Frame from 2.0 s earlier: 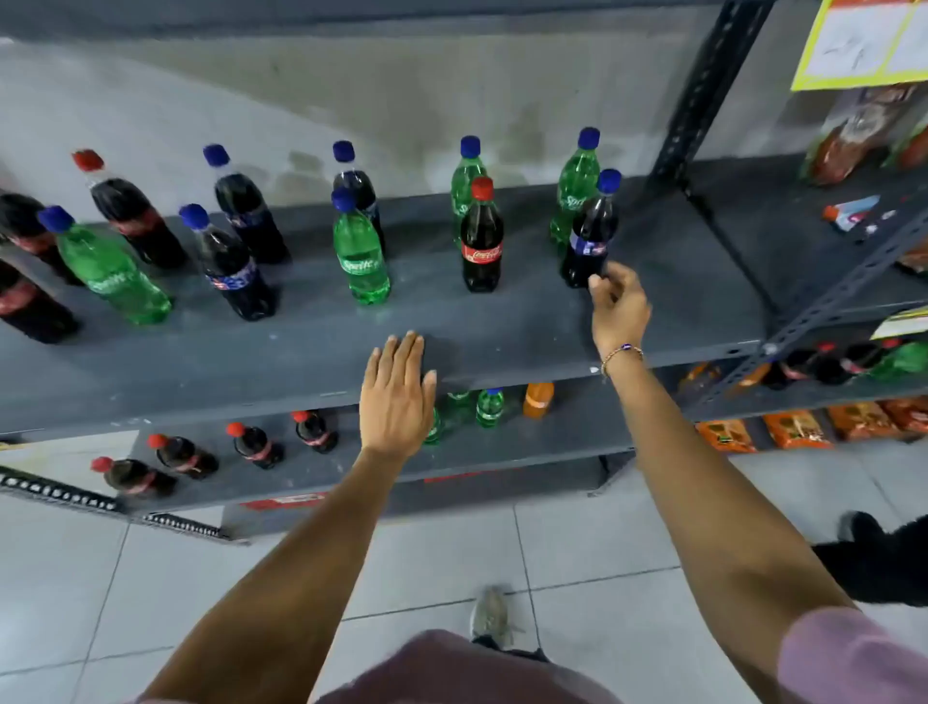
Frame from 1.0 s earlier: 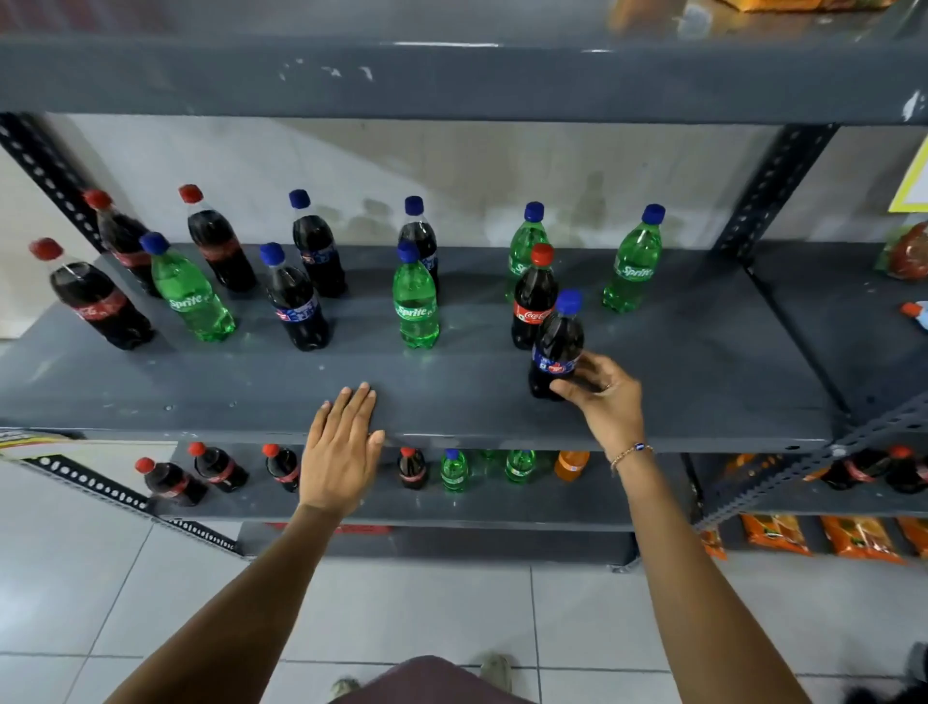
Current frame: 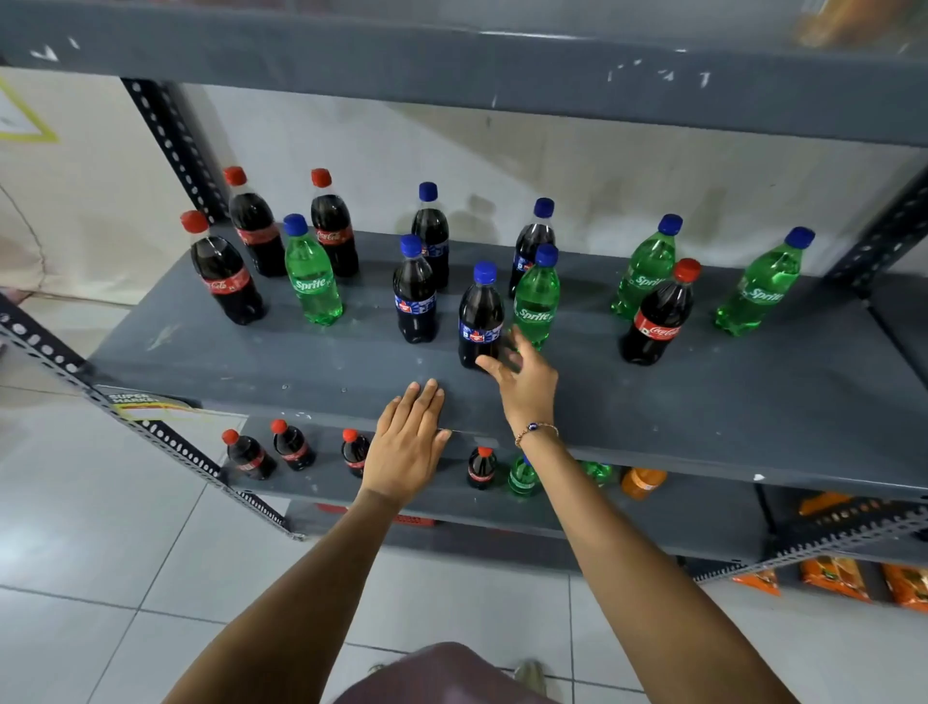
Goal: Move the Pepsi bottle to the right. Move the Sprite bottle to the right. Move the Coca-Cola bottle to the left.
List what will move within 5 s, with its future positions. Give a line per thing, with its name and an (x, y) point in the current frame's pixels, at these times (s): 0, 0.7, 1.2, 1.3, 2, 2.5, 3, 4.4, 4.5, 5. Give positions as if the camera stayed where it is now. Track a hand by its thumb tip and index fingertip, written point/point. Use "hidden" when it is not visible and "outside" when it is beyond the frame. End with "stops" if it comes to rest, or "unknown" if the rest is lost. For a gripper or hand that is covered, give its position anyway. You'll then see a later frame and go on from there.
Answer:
Pepsi bottle with blue cap: (480, 319) (479, 321) (479, 321) (479, 321) (479, 321) (479, 321) (502, 326) (532, 303) stops
green Sprite bottle: (536, 299) (537, 315) (679, 372) (705, 371) (775, 332) stops
left hand: (443, 423)/(432, 399) (441, 425)/(432, 396) (538, 443)/(521, 406) (545, 440)/(524, 407) (549, 437)/(528, 407) (439, 424)/(418, 396) (437, 423)/(421, 397) stops
right hand: (481, 358)/(504, 332) (527, 350)/(552, 318) (663, 406)/(687, 373) (694, 405)/(718, 372) (754, 376)/(781, 346) (551, 390)/(553, 380) (499, 368)/(512, 336) (585, 362)/(584, 350) (634, 369)/(639, 365) (642, 358)/(663, 329)

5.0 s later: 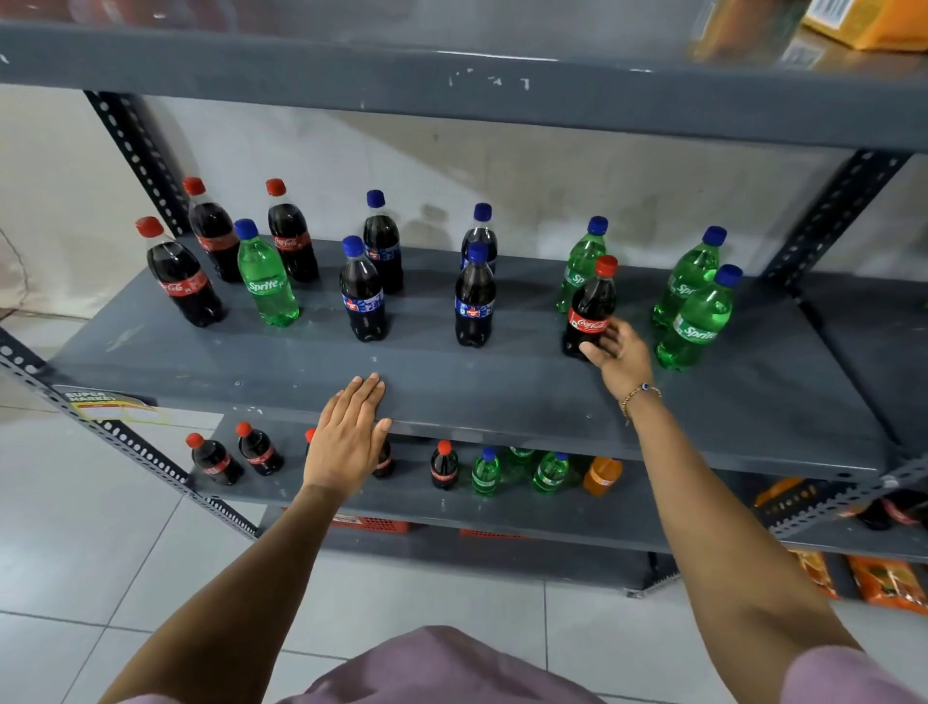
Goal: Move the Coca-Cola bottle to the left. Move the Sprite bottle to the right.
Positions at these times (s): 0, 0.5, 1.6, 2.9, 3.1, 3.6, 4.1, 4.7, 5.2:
Coca-Cola bottle with red cap: (590, 312) (512, 351) (222, 314) stops
green Sprite bottle: (265, 277) (265, 277) (265, 277) (399, 349) (483, 353) (597, 328) (592, 315) stops
left hand: (385, 414)/(376, 387) (301, 409)/(295, 382) (201, 390)/(207, 368) (340, 416)/(334, 391) (410, 424)/(403, 396) (445, 421)/(432, 398) (445, 420)/(434, 396) (285, 413)/(278, 392) (203, 391)/(204, 368)
right hand: (581, 351)/(601, 323) (495, 393)/(518, 365) (275, 314)/(290, 310) (409, 380)/(426, 355) (492, 385)/(509, 359) (599, 364)/(610, 340) (594, 352)/(605, 325) (434, 385)/(422, 383) (242, 365)/(269, 340)

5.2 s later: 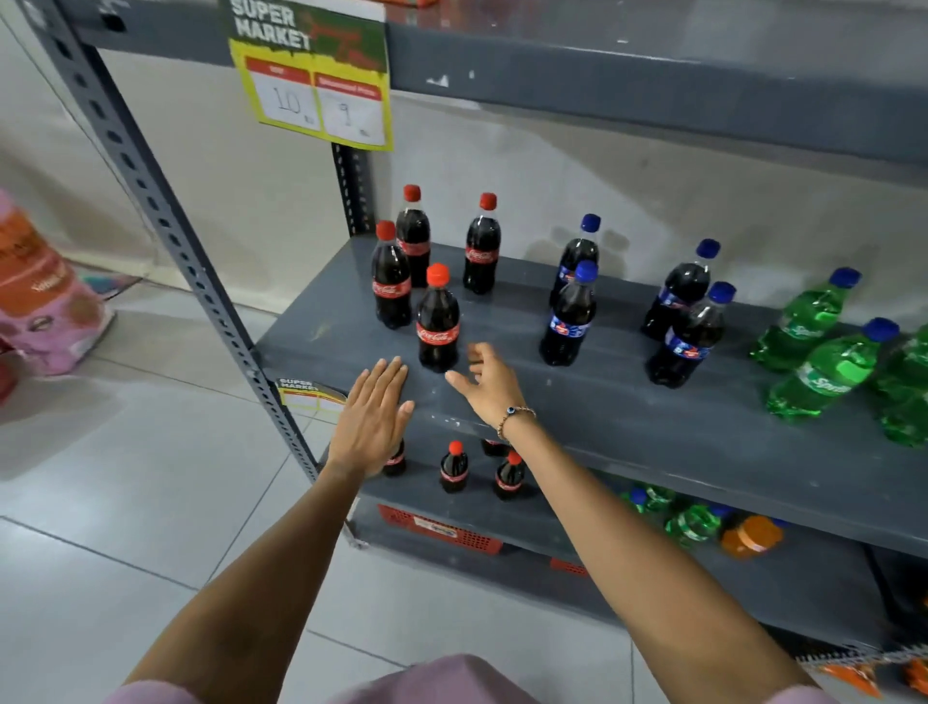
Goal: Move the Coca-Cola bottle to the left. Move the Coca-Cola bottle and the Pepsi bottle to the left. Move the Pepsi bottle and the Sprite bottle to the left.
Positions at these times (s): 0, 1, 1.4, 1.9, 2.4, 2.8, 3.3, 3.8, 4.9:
Coca-Cola bottle with red cap: (438, 322) (467, 301) (470, 297) (470, 298) (468, 298) stops
left hand: (409, 396)/(398, 371) (410, 397)/(402, 374) (394, 339)/(356, 308) (403, 319)/(380, 296) (405, 319)/(371, 298) (468, 339)/(437, 314) (473, 335)/(452, 317) (490, 349)/(468, 348) (651, 393)/(622, 375)
right hand: (449, 375)/(467, 352) (469, 346)/(479, 320) (464, 344)/(483, 313) (455, 342)/(474, 313) (454, 343)/(474, 312) (506, 359)/(535, 355) (552, 358)/(578, 336) (566, 362)/(595, 348) (755, 428)/(784, 431)

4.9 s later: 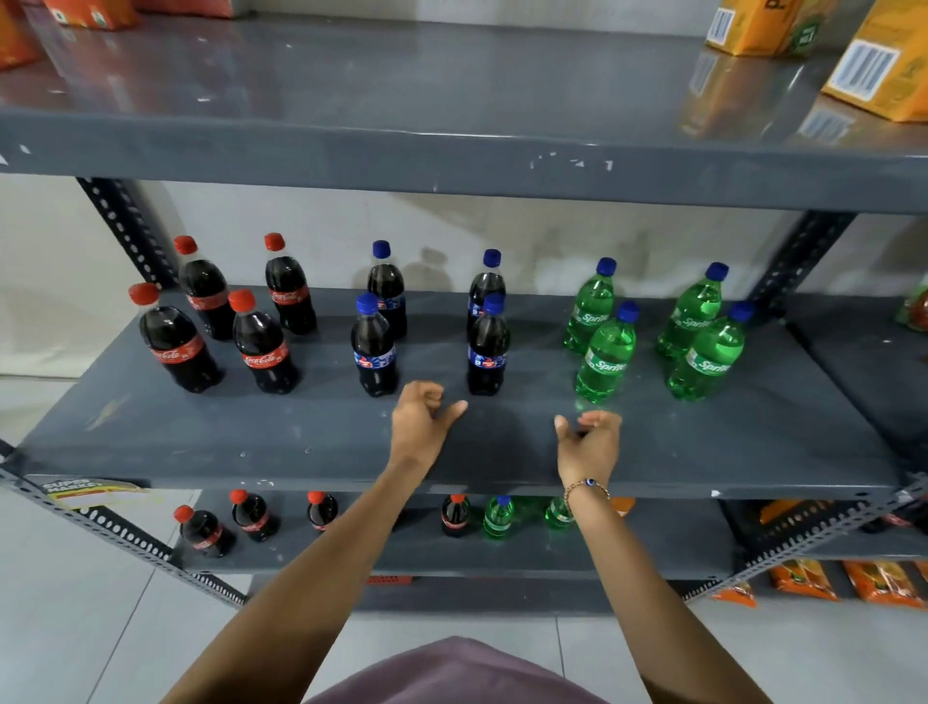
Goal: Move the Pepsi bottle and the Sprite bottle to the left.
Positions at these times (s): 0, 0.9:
left hand: (468, 405)/(443, 392) (504, 389)/(467, 362)
right hand: (563, 417)/(586, 415) (595, 396)/(619, 374)

